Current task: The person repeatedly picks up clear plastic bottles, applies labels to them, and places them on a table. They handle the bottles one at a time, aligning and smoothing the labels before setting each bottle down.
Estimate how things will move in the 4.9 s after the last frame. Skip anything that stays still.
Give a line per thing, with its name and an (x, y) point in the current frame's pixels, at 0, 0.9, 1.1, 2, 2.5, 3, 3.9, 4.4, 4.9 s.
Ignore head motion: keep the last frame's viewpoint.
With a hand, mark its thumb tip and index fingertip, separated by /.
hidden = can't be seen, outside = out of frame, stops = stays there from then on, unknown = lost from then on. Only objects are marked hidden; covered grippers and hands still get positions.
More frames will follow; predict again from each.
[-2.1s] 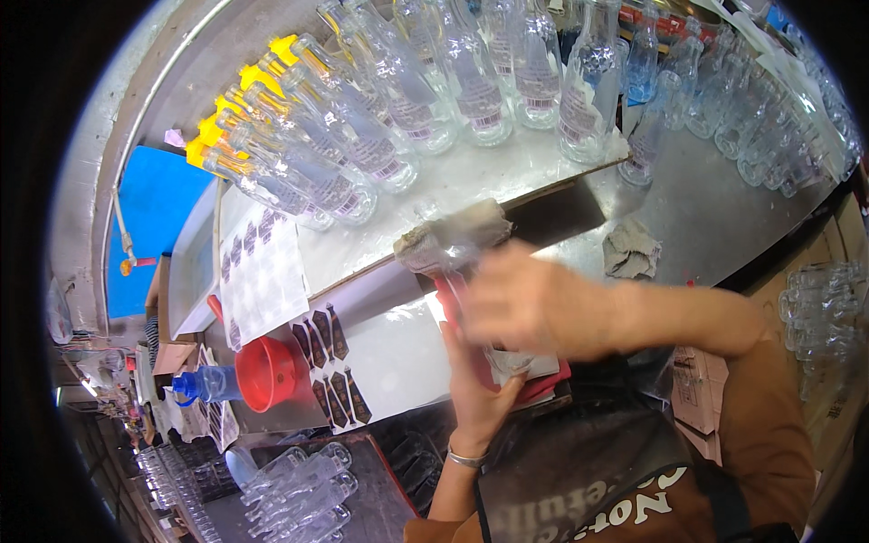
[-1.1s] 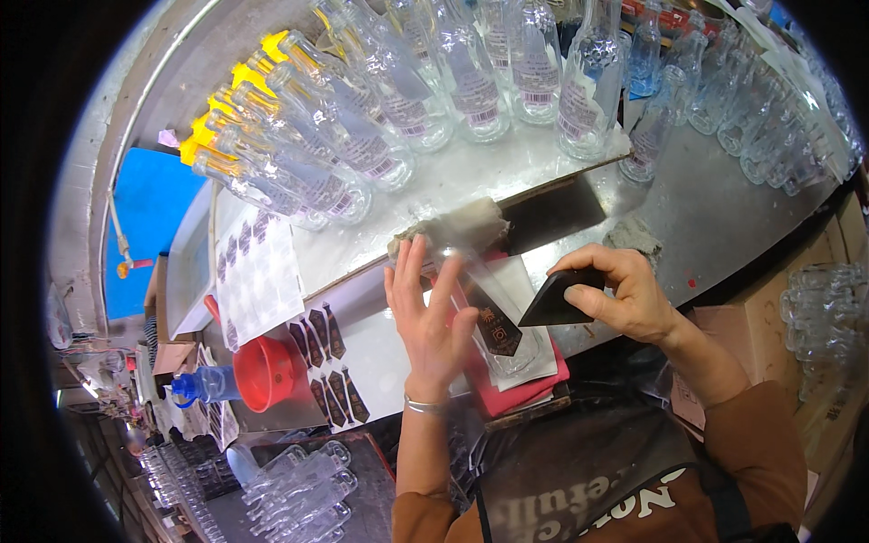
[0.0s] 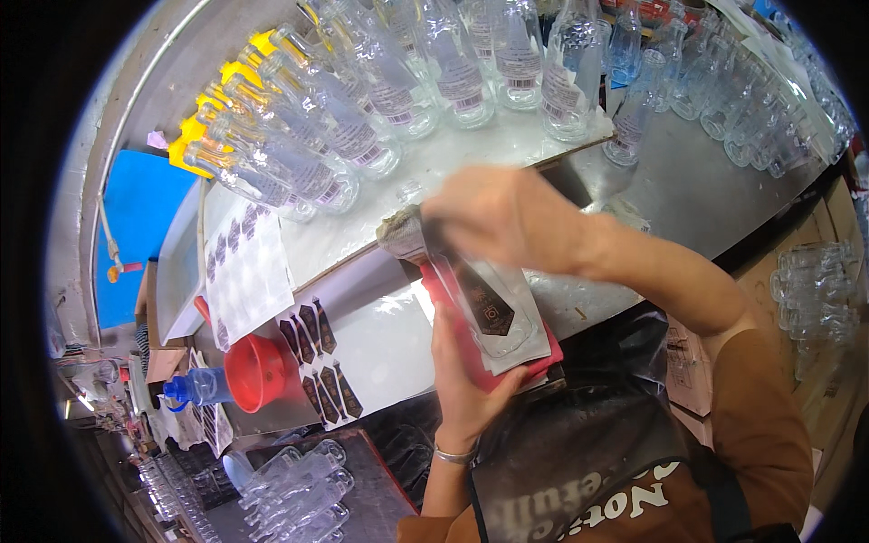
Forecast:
black squeegee: (437, 233) hidden hidden hidden hidden hidden hidden hidden (558, 273)
small barcode decal label: hidden (208, 341) (208, 341) (220, 327) (224, 337) (231, 346) (484, 297) (485, 296) (491, 301)
left hand: (522, 368)/(436, 311) (439, 335)/(371, 301) (250, 325)/(219, 336) (246, 340)/(229, 328) (248, 347)/(231, 339) (234, 351)/(239, 343) (472, 322)/(454, 276) (471, 316)/(452, 275) (474, 314)/(453, 275)
right hand: (467, 263)/(460, 252) (553, 307)/(547, 281) (568, 274)/(563, 254) (561, 279)/(553, 260) (554, 343)/(533, 281) (540, 336)/(526, 288) (520, 289)/(505, 258) (495, 301)/(484, 263) (540, 220)/(525, 242)

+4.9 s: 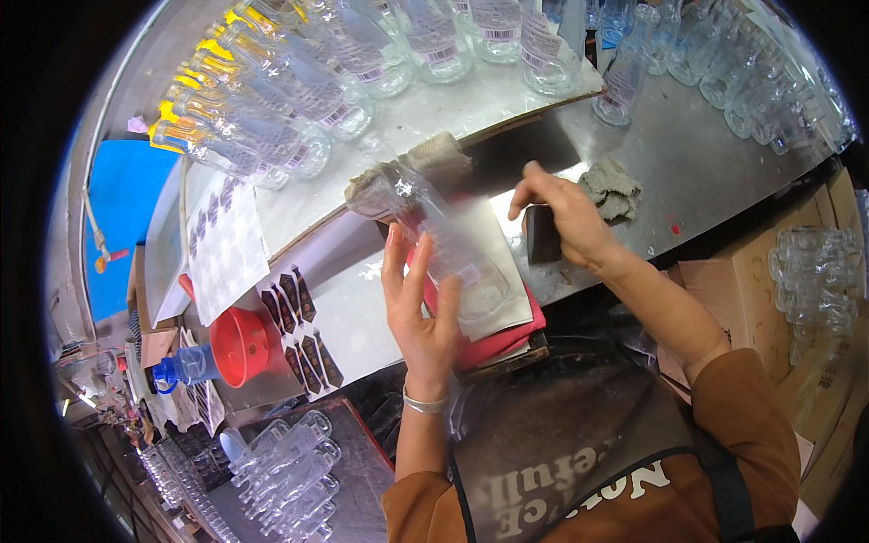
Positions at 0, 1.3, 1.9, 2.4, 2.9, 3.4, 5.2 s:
black squeegee: (542, 233) (430, 271) (443, 261) (488, 313) (504, 305) (520, 297) (547, 230)
small barcode decal label: (458, 261) hidden hidden (443, 271) (456, 269) (448, 267) (457, 271)
left hand: (451, 277)/(427, 235) (488, 307)/(389, 276) (486, 313)/(388, 263) (472, 324)/(408, 263) (482, 312)/(389, 267) (486, 316)/(397, 264) (604, 337)/(612, 304)
right hand: (522, 177)/(506, 201) (448, 276)/(452, 263) (466, 266)/(457, 256) (522, 315)/(511, 302) (419, 252)/(426, 242) (547, 296)/(536, 281) (755, 326)/(758, 308)

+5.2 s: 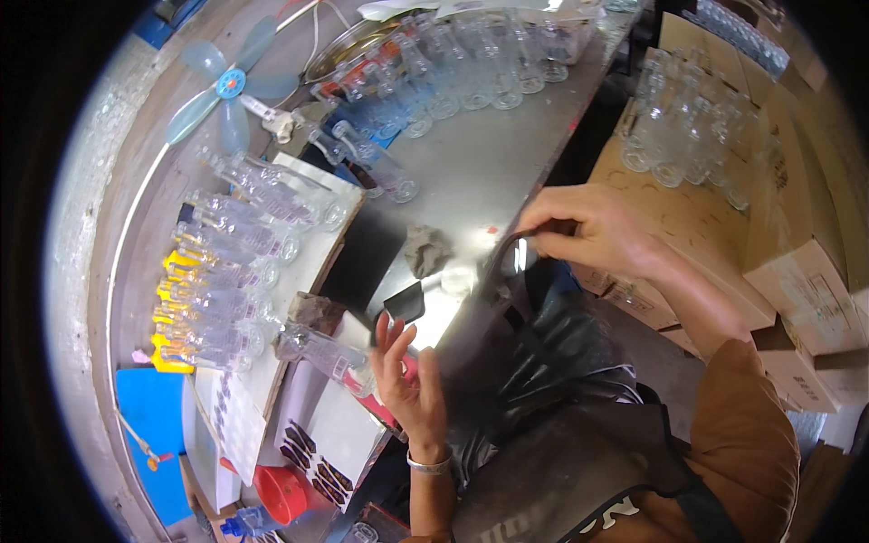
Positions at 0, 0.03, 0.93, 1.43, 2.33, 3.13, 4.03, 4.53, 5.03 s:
black-framed eyeglasses: (500, 265) (486, 255) (445, 235) stops
stack of purple-printed decal sheets: (236, 423) (236, 423) (236, 423) (245, 433) (266, 419) (259, 420) (256, 422) (262, 419) (317, 459)
left hand: (424, 351)/(411, 327) (421, 352)/(408, 329) (338, 503)/(331, 509) (249, 470)/(245, 483) (257, 481)/(266, 477) (261, 445)/(267, 439) (268, 444)/(286, 441) (262, 460)/(287, 441) (314, 513)/(319, 506)
right hand: (535, 242)/(527, 228) (522, 236)/(513, 223) (476, 214)/(456, 210) (323, 306)/(303, 312) (285, 417)/(298, 420) (260, 393)/(276, 405) (257, 406)/(273, 411) (259, 400)/(266, 398) (312, 457)/(317, 455)

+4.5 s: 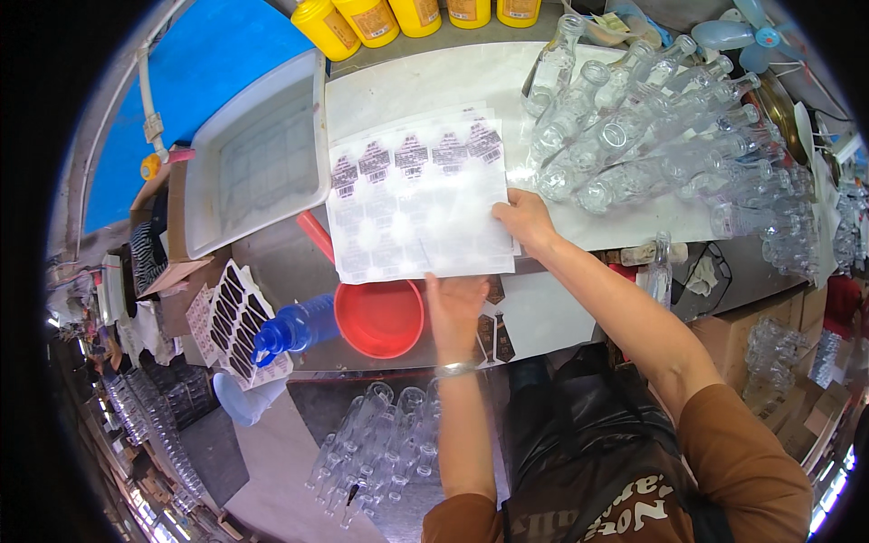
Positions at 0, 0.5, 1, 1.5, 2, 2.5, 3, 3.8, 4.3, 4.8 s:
stack of purple-printed decal sheets: (418, 201) (488, 308) (509, 339) (507, 320) (530, 310) stops
glossy white backing sheet: hidden hidden hidden hidden (843, 244) (823, 240) (818, 235) (830, 241) (840, 244) (847, 252)
left hand: (423, 273)/(462, 265) (429, 359)/(427, 347) (478, 391)/(471, 382) (461, 369)/(455, 362) (595, 324)/(585, 299) (780, 285)/(776, 269) (818, 228)/(809, 225) (802, 215)/(802, 213) (819, 215)/(817, 216) (830, 241)/(825, 232)
right hand: (491, 210)/(487, 207) (569, 347)/(561, 341) (579, 362)/(580, 358) (581, 327)/(586, 313) (757, 322)/(756, 316) (819, 271)/(818, 274) (822, 258)/(819, 262) (828, 262)/(825, 260) (844, 259)/(841, 254) (833, 256)/(837, 242)

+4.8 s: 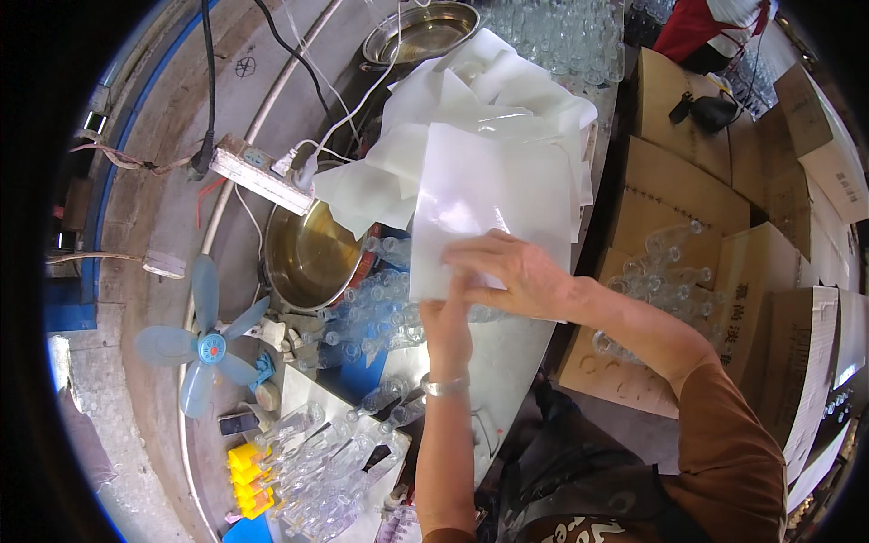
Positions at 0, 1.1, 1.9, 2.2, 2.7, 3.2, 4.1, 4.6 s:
glossy white backing sheet: (489, 210) (393, 467) (405, 448) (410, 501) outside outside (432, 535) (429, 525)
curled white backing sheet: hidden (514, 155) (350, 402) (364, 474) outside outside (429, 532) (425, 523)
left hand: (456, 267)/(451, 252) (366, 526)/(355, 511) (364, 486)/(375, 450) (406, 518)/(392, 499) outside outside outside (404, 542)/(399, 540)
right hand: (471, 295)/(455, 258) (475, 179)/(477, 162) (459, 500)/(452, 488) outside outside/(430, 527) (442, 541)/(446, 542) (460, 525)/(459, 520) (451, 508)/(451, 503)

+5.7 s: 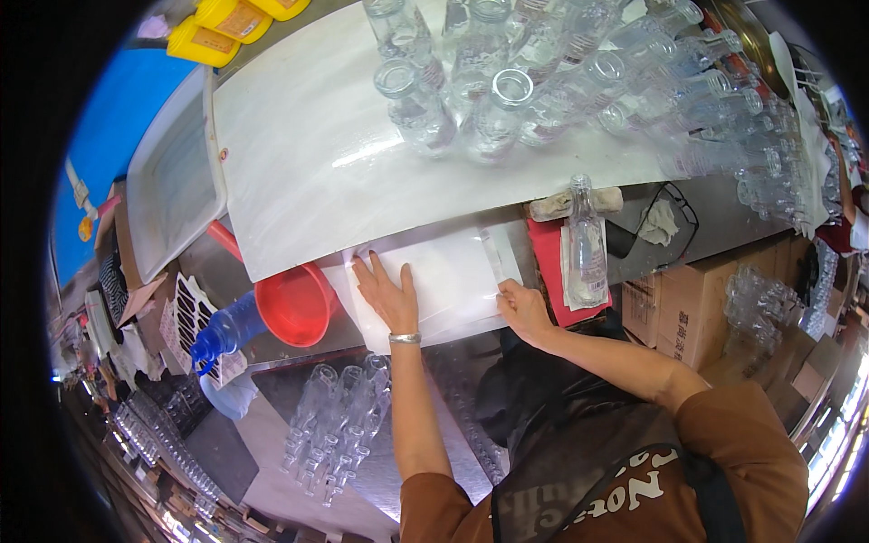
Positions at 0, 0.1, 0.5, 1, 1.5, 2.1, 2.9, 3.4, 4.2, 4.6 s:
left hand: (406, 266)/(370, 253) (409, 266)/(373, 253) (407, 266)/(375, 253) (526, 364)/(531, 366) (510, 399)/(509, 377) (285, 296)/(294, 291) (380, 294)/(380, 251) (315, 292)/(345, 290) (461, 273)/(418, 242) (265, 327)/(291, 341)
right hand: (500, 298)/(501, 295) (501, 300)/(503, 295) (503, 330)/(506, 337) (632, 366)/(629, 368) (660, 340)/(652, 334) (474, 301)/(464, 309) (377, 278)/(372, 276) (392, 292)/(395, 288) (384, 254)/(376, 270) (348, 382)/(341, 329)

